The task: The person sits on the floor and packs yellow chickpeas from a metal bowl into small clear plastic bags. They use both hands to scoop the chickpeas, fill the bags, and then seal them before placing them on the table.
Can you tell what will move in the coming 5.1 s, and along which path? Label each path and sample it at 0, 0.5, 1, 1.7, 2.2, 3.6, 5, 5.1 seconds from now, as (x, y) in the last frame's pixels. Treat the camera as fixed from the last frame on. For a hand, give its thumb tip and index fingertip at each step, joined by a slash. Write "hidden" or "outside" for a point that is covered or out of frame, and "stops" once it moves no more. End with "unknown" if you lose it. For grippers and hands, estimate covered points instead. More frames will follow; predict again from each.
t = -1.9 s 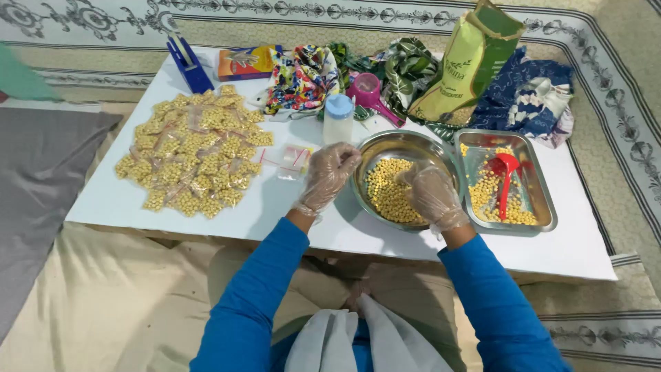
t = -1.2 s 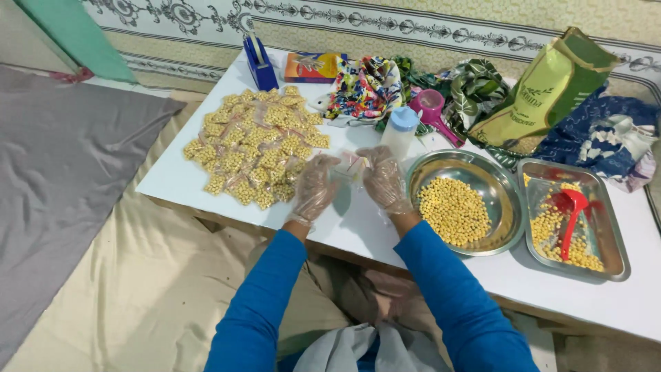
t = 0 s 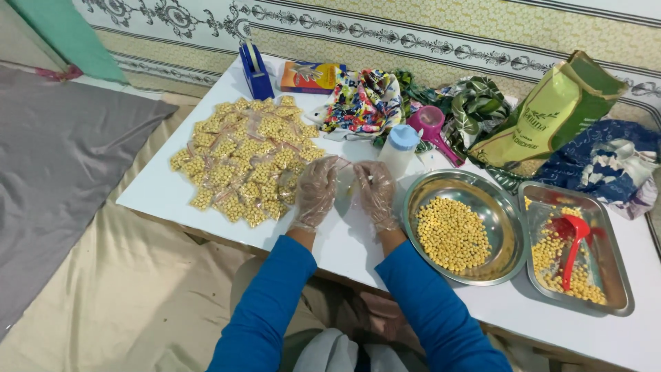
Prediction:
small clear zip bag: (347, 178) (347, 178) (346, 178) (456, 177) (475, 179) (460, 185) stops
left hand: (332, 168)/(337, 157) (341, 171)/(342, 169) (358, 176)/(344, 150) (464, 188)/(463, 152) (468, 187)/(481, 157) (465, 195)/(460, 162) (462, 198)/(467, 174) (464, 206)/(473, 177)
right hand: (356, 165)/(357, 166) (354, 167)/(355, 163) (356, 167)/(356, 161) (466, 168)/(474, 162) (489, 173)/(477, 166) (466, 168)/(462, 172) (460, 179)/(457, 173) (458, 188)/(460, 183)

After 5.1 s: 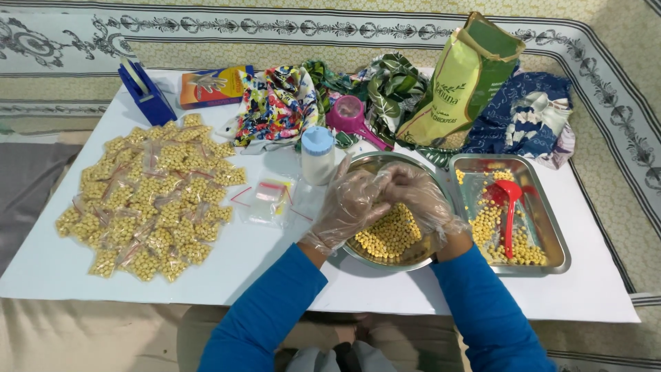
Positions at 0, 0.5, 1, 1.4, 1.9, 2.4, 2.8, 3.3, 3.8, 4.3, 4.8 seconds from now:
left hand: (389, 204)/(389, 174) (389, 191)/(385, 157) (391, 190)/(378, 163) (389, 189)/(379, 158) (400, 198)/(389, 168) (406, 196)/(392, 169) (400, 193)/(392, 179) (397, 193)/(388, 166) (398, 198)/(389, 170) (405, 202)/(394, 172) (403, 199)/(391, 176)
right hand: (377, 189)/(379, 182) (372, 206)/(365, 177) (384, 173)/(386, 157) (374, 236)/(382, 204) (397, 204)/(396, 196) (388, 184)/(379, 177) (385, 183)/(375, 171) (389, 198)/(400, 181) (401, 220)/(399, 214) (391, 183)/(383, 178) (377, 181)/(379, 174)

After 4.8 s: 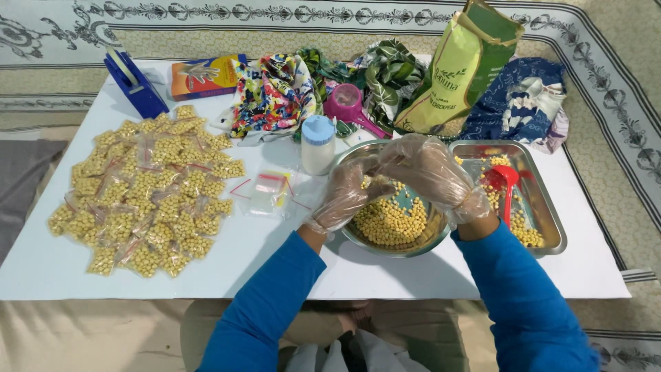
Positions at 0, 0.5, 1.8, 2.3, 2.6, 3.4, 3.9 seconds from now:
right hand: (377, 168)/(378, 161) (374, 168)/(374, 170) (372, 189)/(377, 166) (381, 213)/(393, 202) (400, 172)/(398, 167) (373, 167)/(366, 160) (375, 219)/(397, 204)

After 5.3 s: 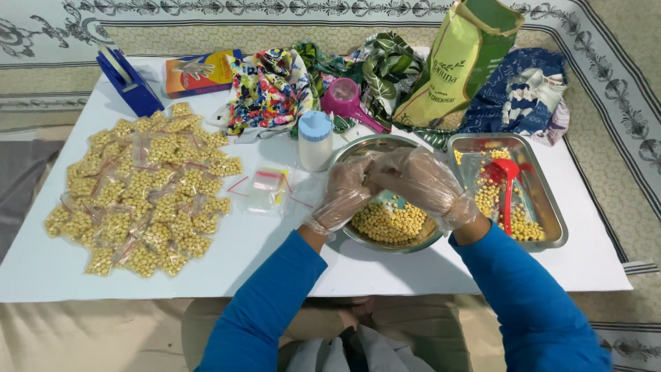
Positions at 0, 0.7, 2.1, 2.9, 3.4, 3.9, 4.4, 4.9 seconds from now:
small clear zip bag: (372, 180) (375, 172) (252, 234) (163, 208) (174, 221) hidden hidden hidden
left hand: (382, 159)/(386, 164) (396, 173)/(389, 151) (235, 224)/(244, 228) (127, 237)/(109, 224) (181, 235)/(161, 213) (242, 226)/(231, 207) (276, 212)/(273, 200) (303, 216)/(261, 172)
right hand: (369, 176)/(369, 173) (390, 162)/(386, 160) (257, 214)/(258, 208) (157, 193)/(151, 191) (167, 196)/(152, 184) (264, 192)/(252, 184) (289, 189)/(288, 187) (288, 190)/(291, 182)

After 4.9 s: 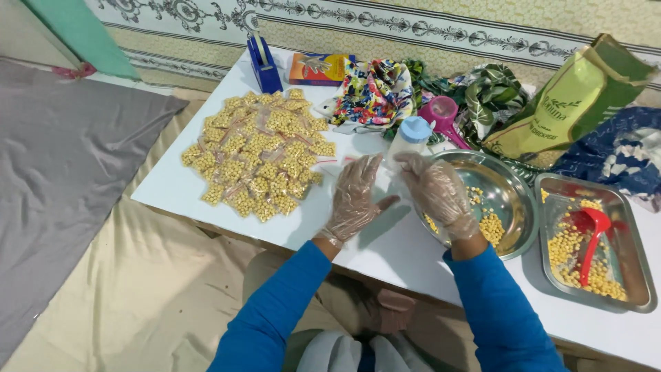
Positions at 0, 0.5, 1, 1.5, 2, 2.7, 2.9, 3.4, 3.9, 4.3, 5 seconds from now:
small clear zip bag: (393, 167) (483, 173) (486, 162) (486, 179) (481, 177) (482, 177) (482, 177) (486, 171) (485, 176) (479, 179) (476, 180)
left hand: (404, 199)/(381, 153) (501, 196)/(491, 140) (471, 180)/(477, 145) (472, 202)/(484, 166) (480, 199)/(483, 166) (481, 188)/(485, 156) (483, 188)/(488, 153) (496, 181)/(494, 146) (489, 166)/(483, 171) (485, 171)/(481, 171) (480, 171)/(472, 163)
right hand: (398, 173)/(401, 168) (476, 179)/(478, 151) (493, 163)/(500, 142) (479, 174)/(487, 151) (478, 174)/(487, 150) (499, 161)/(497, 148) (493, 164)/(494, 149) (497, 168)/(504, 153) (475, 173)/(489, 153) (472, 172)/(482, 156) (476, 188)/(479, 158)

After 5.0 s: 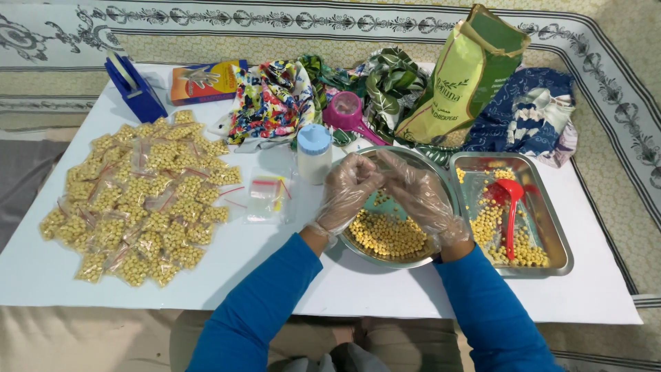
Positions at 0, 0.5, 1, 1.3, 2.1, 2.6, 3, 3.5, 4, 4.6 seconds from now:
left hand: (382, 174)/(373, 167) (380, 180)/(381, 173) (385, 187)/(386, 172) (381, 184)/(382, 169) (406, 187)/(393, 144) (381, 176)/(378, 151) (391, 205)/(393, 185) (390, 192)/(378, 166) (392, 192)/(386, 160) (395, 186)/(387, 153)
right hand: (385, 190)/(380, 158) (373, 186)/(379, 179) (371, 181)/(372, 155) (378, 180)/(380, 161) (383, 182)/(381, 143) (394, 187)/(392, 148) (383, 194)/(394, 137) (385, 189)/(401, 138) (391, 237)/(406, 215) (403, 208)/(396, 199)

